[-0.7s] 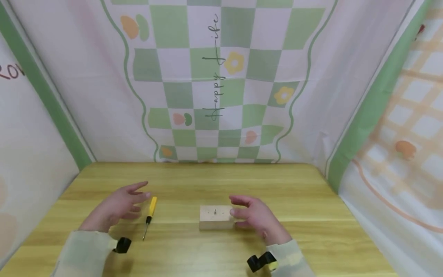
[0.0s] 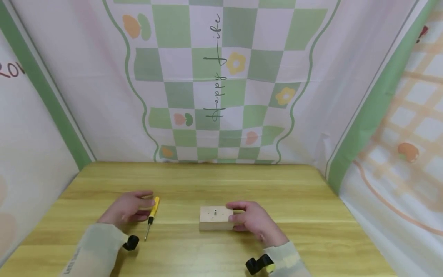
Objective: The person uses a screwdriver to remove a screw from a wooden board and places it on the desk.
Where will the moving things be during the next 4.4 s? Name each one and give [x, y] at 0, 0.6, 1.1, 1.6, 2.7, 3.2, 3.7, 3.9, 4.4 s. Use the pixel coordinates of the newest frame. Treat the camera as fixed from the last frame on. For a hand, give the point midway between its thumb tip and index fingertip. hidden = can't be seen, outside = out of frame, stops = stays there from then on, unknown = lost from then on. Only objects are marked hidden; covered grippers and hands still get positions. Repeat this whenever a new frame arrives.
yellow-handled screwdriver: [152, 215] [153, 218] [172, 213] [161, 218] [183, 187] [199, 191] [203, 192] [208, 194] [213, 196]
left hand: [163, 199] [162, 207] [178, 200] [174, 205] [186, 172] [203, 176] [210, 180] [216, 182] [224, 185]

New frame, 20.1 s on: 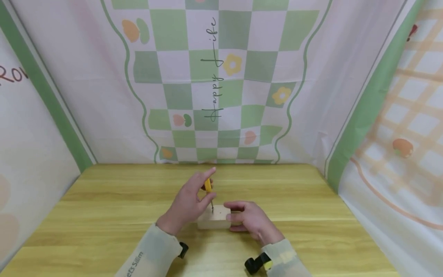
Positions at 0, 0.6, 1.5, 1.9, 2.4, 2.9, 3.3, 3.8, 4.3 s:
yellow-handled screwdriver: [209, 192] [213, 191] [213, 191] [213, 191] [214, 191] [213, 191] [213, 190] [211, 190] [203, 185]
left hand: [225, 181] [228, 183] [229, 182] [229, 183] [229, 183] [227, 183] [227, 183] [226, 182] [213, 171]

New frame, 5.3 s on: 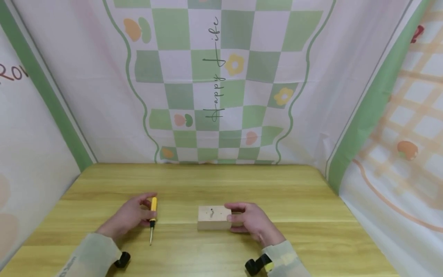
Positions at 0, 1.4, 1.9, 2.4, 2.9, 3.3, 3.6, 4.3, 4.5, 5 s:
small metal screw: [212, 212] [212, 212] [212, 212] [212, 212] [212, 212] [211, 210] [209, 210] [244, 199] [264, 205] [269, 219]
left hand: [166, 205] [203, 206] [213, 213] stops
right hand: [234, 211] [235, 211] [234, 211] [239, 193] [220, 208] [216, 210] [216, 209] [252, 194] [272, 197] [277, 212]

